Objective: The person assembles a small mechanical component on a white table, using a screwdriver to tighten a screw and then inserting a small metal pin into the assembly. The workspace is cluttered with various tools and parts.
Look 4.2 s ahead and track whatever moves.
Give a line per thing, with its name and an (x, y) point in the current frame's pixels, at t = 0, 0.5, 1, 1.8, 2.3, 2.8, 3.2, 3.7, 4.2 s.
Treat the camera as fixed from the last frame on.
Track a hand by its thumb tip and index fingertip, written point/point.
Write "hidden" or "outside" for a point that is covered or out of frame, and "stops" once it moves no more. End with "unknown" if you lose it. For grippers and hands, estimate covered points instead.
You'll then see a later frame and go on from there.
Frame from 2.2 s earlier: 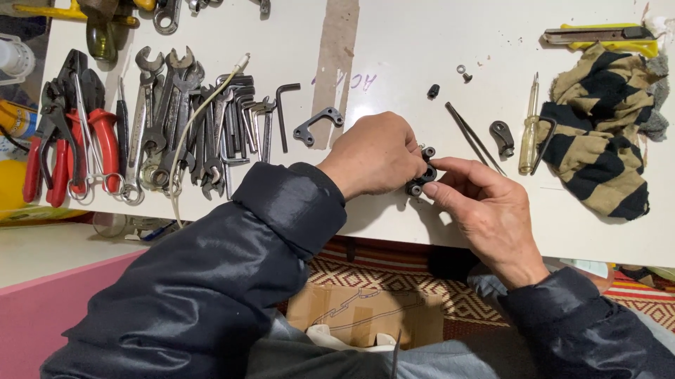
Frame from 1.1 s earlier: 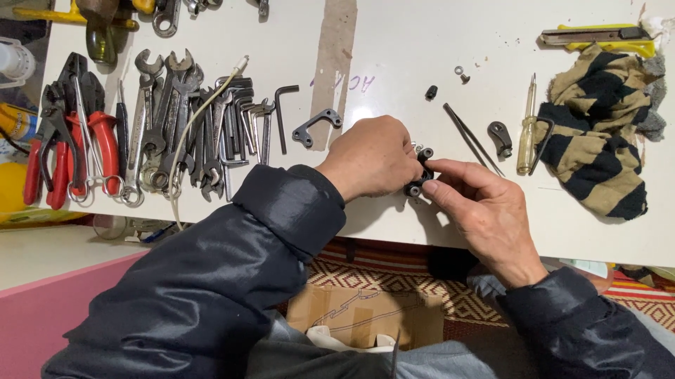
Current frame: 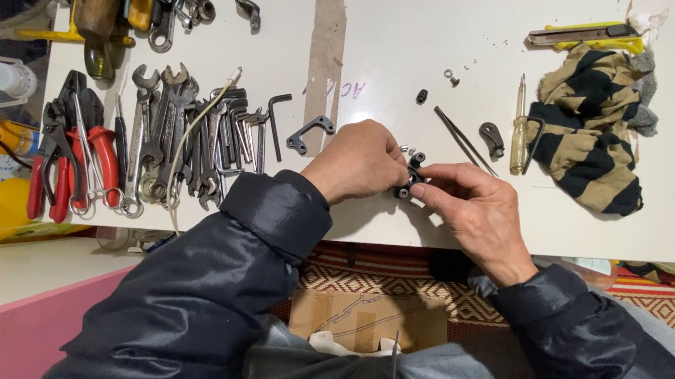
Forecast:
left hand: (396, 175)/(395, 176) (396, 177)/(397, 174) (394, 177)/(396, 175) (395, 178)/(399, 170) (397, 179)/(400, 173) (395, 177)/(398, 173) (396, 174)/(398, 172) (385, 162)/(396, 167) (392, 164)/(399, 179)

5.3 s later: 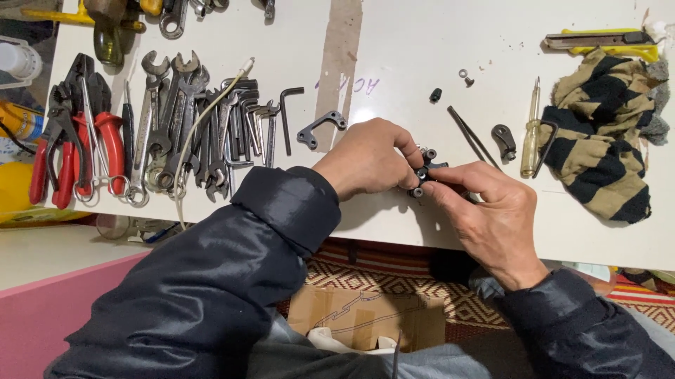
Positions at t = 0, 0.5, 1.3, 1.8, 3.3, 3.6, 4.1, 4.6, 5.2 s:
black brake caliper body: (424, 174) (421, 174) (423, 174) (424, 178) (423, 184) (421, 185) (421, 185) stops
left hand: (405, 185)/(414, 173) (395, 170)/(407, 174) (401, 172)/(406, 174) (400, 166)/(411, 176) (404, 191)/(419, 178) (404, 187)/(414, 175) (402, 185)/(413, 178) (415, 187)/(416, 184) (414, 187)/(414, 183)
right hand: (430, 190)/(432, 177) (440, 185)/(436, 174) (438, 182)/(435, 170) (436, 184)/(435, 180) (435, 187)/(436, 186) (427, 182)/(431, 190) (426, 185)/(429, 191) (424, 197)/(428, 185) (427, 199)/(434, 185)

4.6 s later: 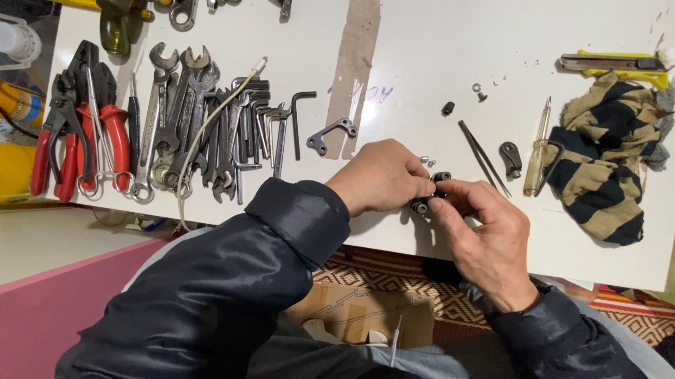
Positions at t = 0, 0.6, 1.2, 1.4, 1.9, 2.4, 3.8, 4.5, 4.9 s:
left hand: (424, 189)/(424, 186) (422, 189)/(421, 184) (420, 192)/(418, 183) (416, 195)/(417, 187) (413, 202)/(420, 185) (415, 200)/(422, 187) (415, 193)/(421, 189) stops
right hand: (432, 200)/(438, 189) (435, 202)/(443, 188) (432, 202)/(441, 188) (432, 201)/(439, 189) (431, 203)/(436, 193) (435, 204)/(440, 199) (430, 201)/(429, 201) (429, 202)/(437, 190) (433, 204)/(439, 190)

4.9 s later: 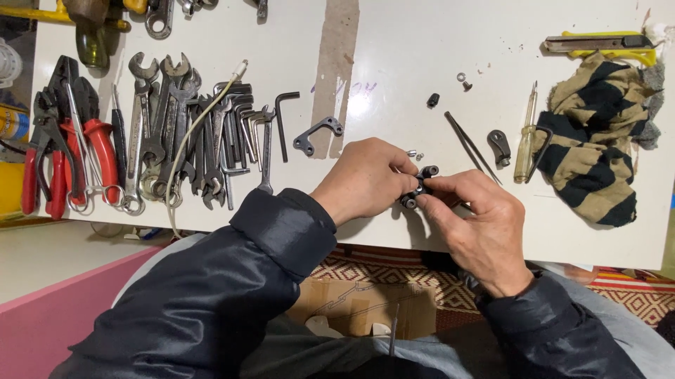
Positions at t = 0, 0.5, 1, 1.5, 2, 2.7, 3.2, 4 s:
left hand: (406, 184)/(411, 181) (408, 184)/(407, 178) (407, 193)/(406, 178) (406, 193)/(412, 176) (405, 193)/(413, 180) (404, 192)/(409, 182) (403, 191)/(405, 183) (420, 197)/(420, 174)
right hand: (423, 196)/(427, 182) (425, 196)/(429, 181) (422, 200)/(429, 184) (422, 200)/(429, 183) (423, 200)/(429, 182) (423, 198)/(428, 183) (459, 190)/(465, 167) (512, 150)/(521, 148)

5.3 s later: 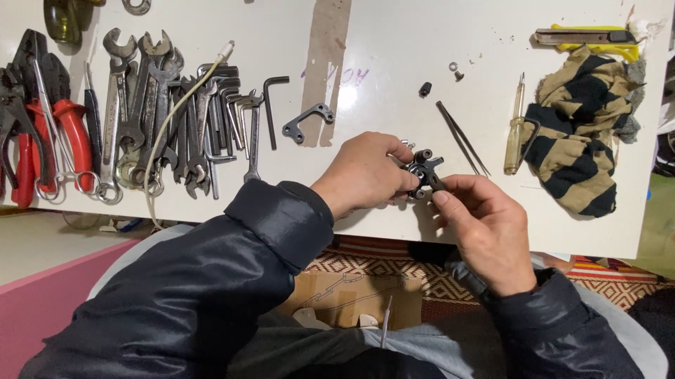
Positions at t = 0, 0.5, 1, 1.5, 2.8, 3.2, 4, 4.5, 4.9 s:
left hand: (407, 182)/(403, 160) (409, 183)/(403, 162) (412, 183)/(404, 163) (409, 184)/(409, 166) (408, 183)/(411, 166) (408, 183)/(411, 166) (409, 183)/(410, 168) (409, 179)/(424, 167) (408, 182)/(422, 169)

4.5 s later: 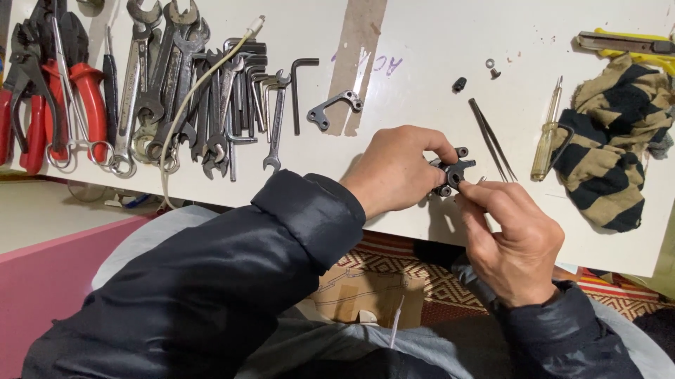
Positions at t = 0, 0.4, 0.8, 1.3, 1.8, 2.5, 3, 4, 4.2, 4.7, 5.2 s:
left hand: (434, 179)/(449, 168) (432, 182)/(447, 169) (434, 179)/(448, 169) (433, 178)/(444, 170) (433, 176)/(444, 170) (429, 175)/(444, 170) (428, 176)/(444, 171) (433, 168)/(449, 169) (438, 167)/(446, 167) (433, 165)/(451, 165) (441, 173)/(454, 164)
right hand: (466, 206)/(463, 188) (462, 203)/(464, 188) (464, 203)/(465, 186) (482, 197)/(475, 183) (475, 203)/(471, 185) (462, 204)/(470, 179) (459, 207)/(464, 185) (460, 208)/(465, 180) (456, 206)/(460, 181) (456, 205)/(460, 181) (455, 195)/(464, 177)

